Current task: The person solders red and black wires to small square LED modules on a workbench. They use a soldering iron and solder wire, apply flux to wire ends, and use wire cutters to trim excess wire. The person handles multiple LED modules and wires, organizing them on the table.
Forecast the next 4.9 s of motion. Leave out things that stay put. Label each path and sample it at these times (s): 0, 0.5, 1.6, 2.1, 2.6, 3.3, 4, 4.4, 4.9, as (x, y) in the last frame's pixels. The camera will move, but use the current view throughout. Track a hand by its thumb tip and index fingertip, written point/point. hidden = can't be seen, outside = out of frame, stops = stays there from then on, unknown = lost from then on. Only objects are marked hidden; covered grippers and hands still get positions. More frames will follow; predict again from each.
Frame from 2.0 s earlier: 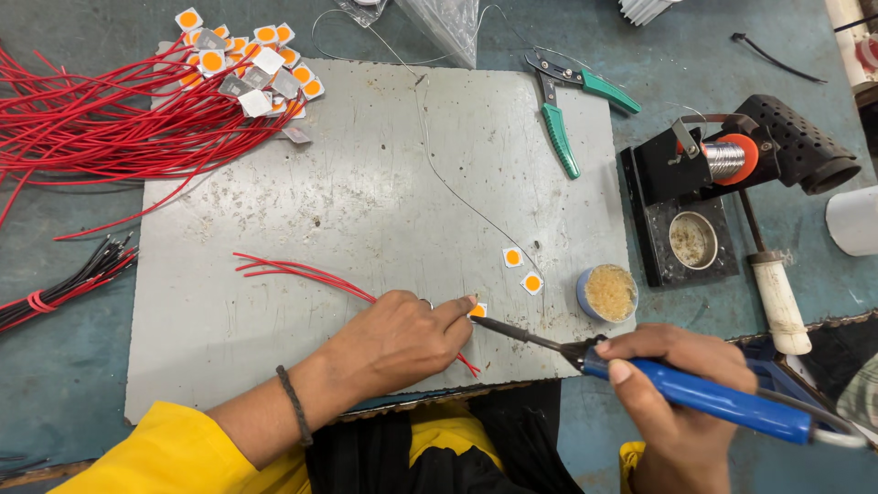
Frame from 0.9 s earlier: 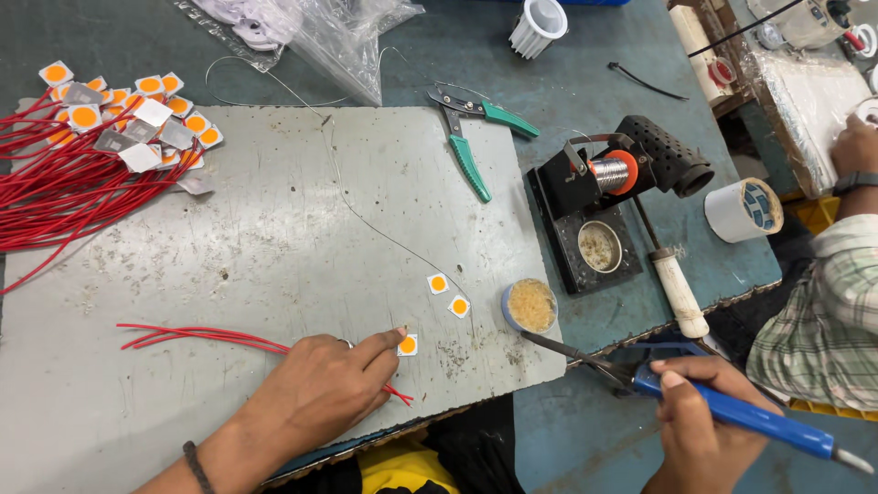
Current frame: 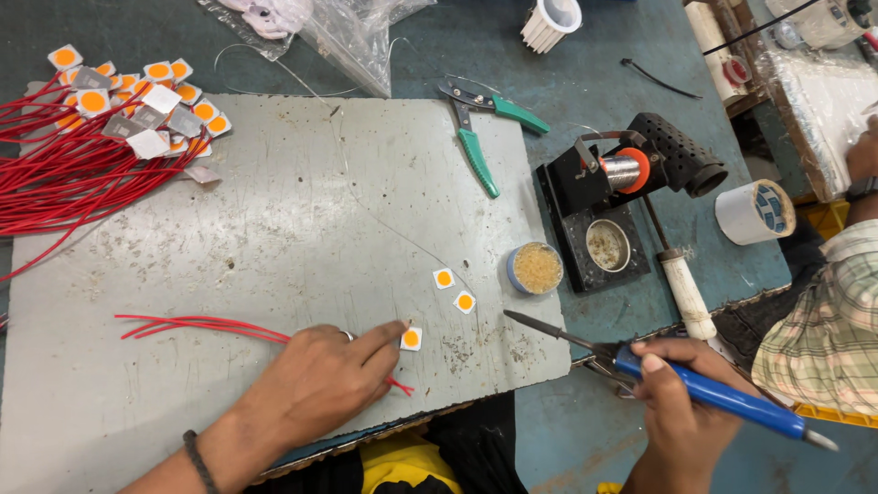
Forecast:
blue soldering iron: (669, 376) (631, 365) (637, 425) outside hidden hidden hidden hidden hidden
square LED module: (410, 338) (356, 257) (220, 204) stops
square LED module: (465, 302) (465, 302) (465, 302) (240, 338) (26, 409) (39, 384) (119, 358) (129, 352) (106, 352)
few loose red wires: (272, 336) (209, 314) (9, 209) outside outside outside outside outside outside
left hand: (383, 384)/(375, 362) (330, 275)/(328, 258) (211, 305)/(241, 260) outside outside outside outside outside outside
right hand: (656, 359)/(652, 347) (611, 351)/(608, 339) (642, 398)/(619, 401) outside unknown

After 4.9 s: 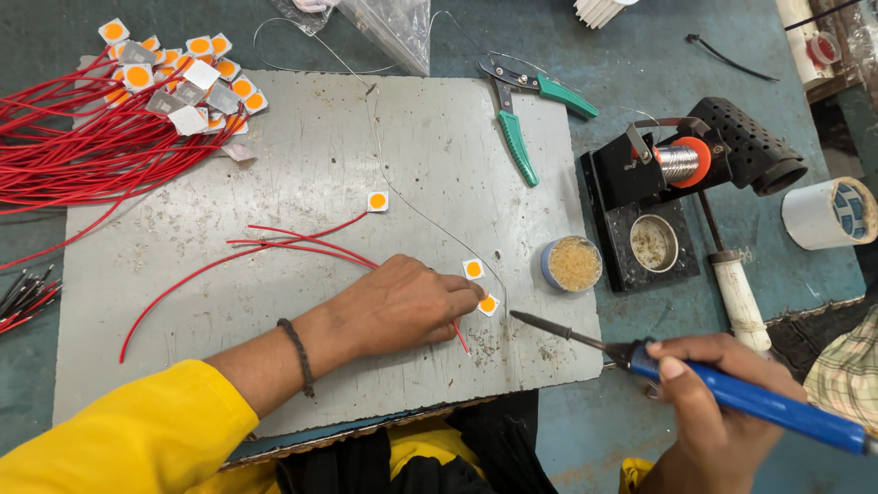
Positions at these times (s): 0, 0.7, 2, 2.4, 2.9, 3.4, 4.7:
blue soldering iron: (694, 379) (692, 365) (694, 356) (694, 353) (661, 347) (656, 341) (666, 348)
square LED module: (488, 305) (411, 133) (433, 155) stops
few loose red wires: (357, 258) (224, 247) (335, 264) (345, 259) stops
left hand: (450, 325)/(465, 301) (369, 179)/(372, 160) (456, 304)/(458, 284) (459, 300)/(464, 275) (460, 296)/(455, 283) (458, 298)/(455, 287) (465, 294)/(464, 285)
right hand: (671, 358)/(668, 343) (668, 350)/(663, 333) (688, 338)/(683, 333) (682, 336)/(675, 331) (626, 329)/(622, 315) (618, 321)/(613, 306) (624, 326)/(619, 314)

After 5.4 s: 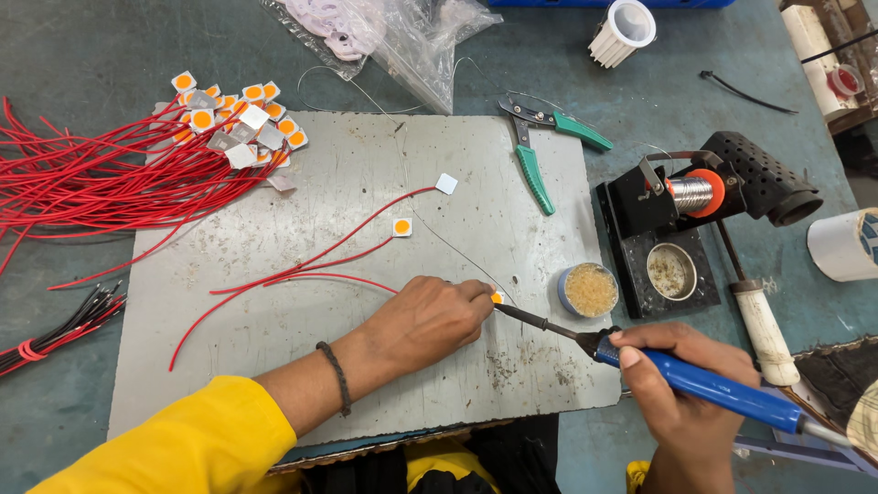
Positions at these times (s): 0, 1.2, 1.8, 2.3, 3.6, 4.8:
blue soldering iron: (669, 370) (746, 387) (736, 375) (727, 360) (720, 304) outside
square LED module: (402, 226) (402, 226) (402, 226) (421, 229) hidden hidden
square LED module: (446, 184) (446, 184) (458, 170) (418, 213) hidden hidden
square LED module: (497, 298) (419, 205) (472, 179) (428, 224) hidden hidden
few loose red wires: (359, 280) (280, 239) (295, 234) (254, 271) hidden hidden
bunch of LED modules with red wires: (165, 162) (165, 162) (165, 162) (165, 162) (165, 162) (197, 187)
left hand: (473, 316)/(468, 311) (369, 215)/(367, 217) (400, 191)/(397, 195) (351, 253)/(350, 253) (83, 50)/(93, 60) (211, 226)/(190, 194)
right hand: (629, 351)/(627, 336) (768, 388)/(760, 389) (758, 381)/(746, 380) (758, 372)/(749, 373) (760, 343)/(745, 342) outside

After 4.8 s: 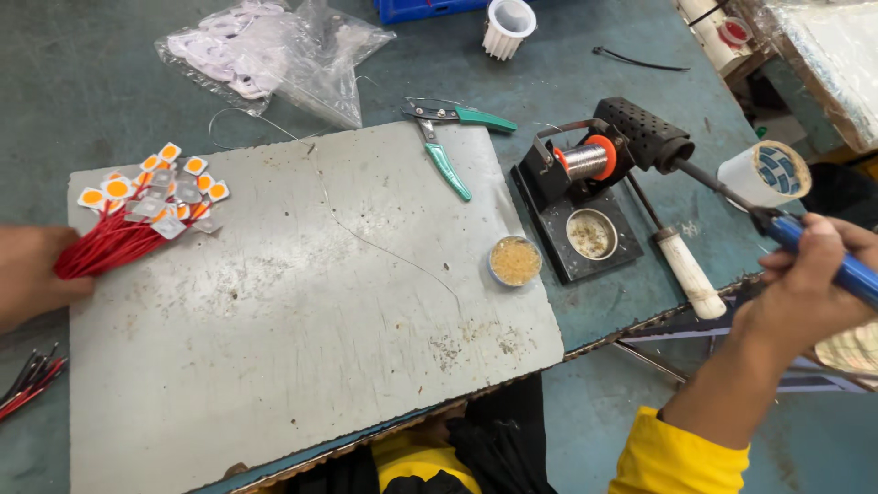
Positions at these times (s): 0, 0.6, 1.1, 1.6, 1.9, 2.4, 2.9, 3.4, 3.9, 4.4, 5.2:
blue soldering iron: (789, 233) (672, 177) (672, 177) (672, 177) (672, 177) (672, 177) hidden hidden hidden hidden hidden
bunch of LED modules with red wires: (110, 236) (9, 163) (244, 240) (362, 274) (391, 310) (335, 354) (337, 316) (383, 269) (318, 281) stops
tied bundle of red and black wires: (27, 384) (27, 384) (27, 384) (27, 384) (27, 384) (27, 384) (27, 384) (27, 384) outside outside outside
left hand: (134, 272)/(109, 245) (61, 174)/(56, 189) (280, 267)/(254, 243) (7, 342)/(104, 269) outside/(138, 290) (126, 293)/(263, 261) (190, 229)/(268, 254) (12, 379)/outside outside outside outside
right hand: (816, 228)/(809, 228) (547, 255)/(529, 242) (230, 234)/(221, 211) (366, 276)/(361, 268) (397, 342)/(396, 315) (361, 371)/(358, 356) (339, 338)/(329, 327) (356, 289)/(352, 256) (314, 278)/(284, 198) outside outside

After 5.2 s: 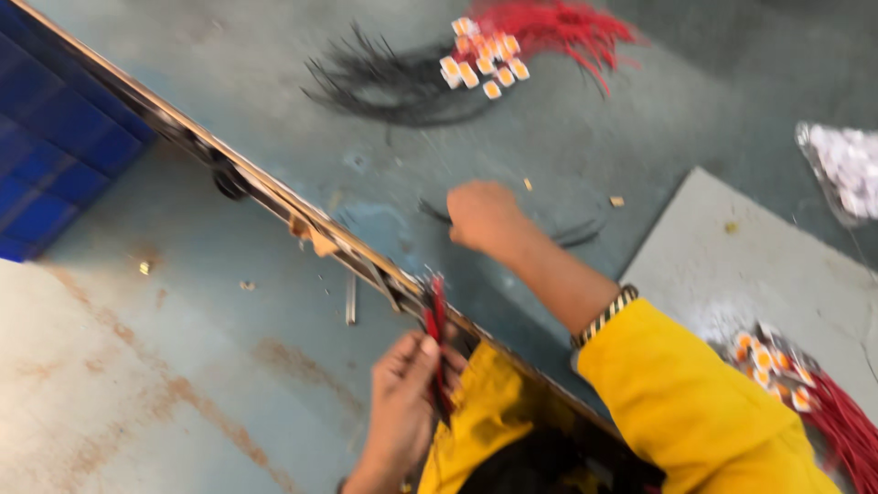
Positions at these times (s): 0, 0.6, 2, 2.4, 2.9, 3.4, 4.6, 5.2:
tied bundle of red and black wires: (436, 343) (456, 347) (511, 361) (522, 366) (500, 355) (510, 373) (514, 394) (516, 403)
small bundle of black wires: (501, 231) (574, 274) (584, 366) (587, 370) (579, 371) (579, 390) (629, 376) (585, 372)
green wire tie: (534, 309) (565, 330) (553, 406) hidden hidden hidden (610, 415) (565, 430)
left hand: (428, 343)/(447, 335) (445, 350)/(463, 333) (512, 368)/(520, 365) (525, 373)/(526, 371) (510, 360)/(517, 353) (531, 379)/(519, 362) (495, 385)/(519, 396) (521, 395)/(539, 424)
right hand: (454, 232)/(459, 219) (573, 262)/(530, 246) (542, 360)/(535, 361) (547, 357)/(542, 362) (548, 364)/(538, 359) (545, 375)/(529, 364) (619, 352)/(599, 337) (534, 378)/(532, 375)

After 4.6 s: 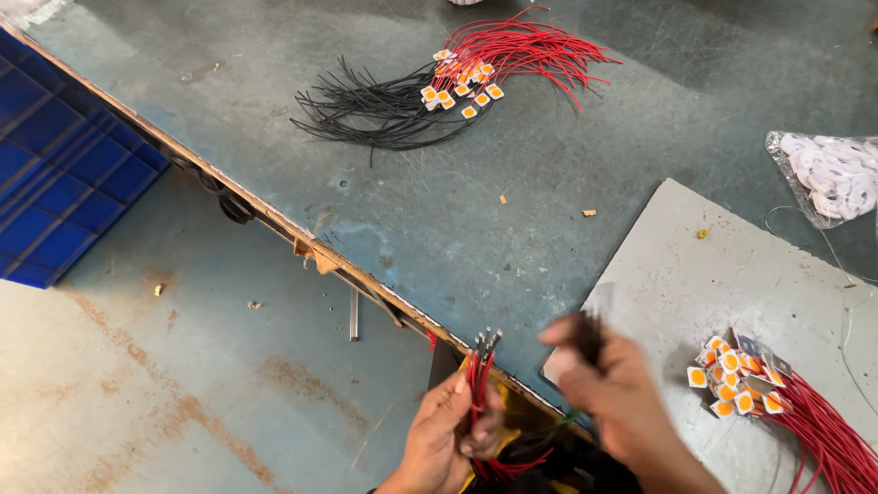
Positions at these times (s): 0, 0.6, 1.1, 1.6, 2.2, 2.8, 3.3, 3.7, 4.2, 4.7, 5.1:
tied bundle of red and black wires: (479, 398) (484, 408) (474, 402) (477, 406) (457, 394) (467, 408) (425, 285) stops
small bundle of black wires: (583, 377) (545, 375) (544, 377) (543, 381) (543, 383) (540, 376) (656, 360) (658, 394) (638, 416) (808, 422) (621, 389)
green wire tie: (571, 417) (533, 434) (523, 432) (521, 429) (510, 425) (566, 401) (622, 377) (605, 408) (596, 425) (583, 441) (572, 453)
left hand: (462, 390)/(487, 401) (490, 400)/(511, 429) (468, 388)/(504, 390) (485, 406)/(507, 403) (474, 390)/(473, 376) (488, 412)/(480, 409) (465, 314)/(455, 288) (591, 404)/(602, 383) (571, 434)/(571, 417) (457, 408)/(460, 395) (528, 463)/(554, 443)
right hand: (580, 355)/(563, 342) (500, 383)/(501, 381) (508, 367)/(491, 365) (507, 373)/(499, 378) (511, 365)/(497, 371) (544, 352)/(520, 369) (713, 304)/(713, 325) (690, 333)/(688, 367) (689, 321)/(687, 353) outside (664, 351)/(590, 350)

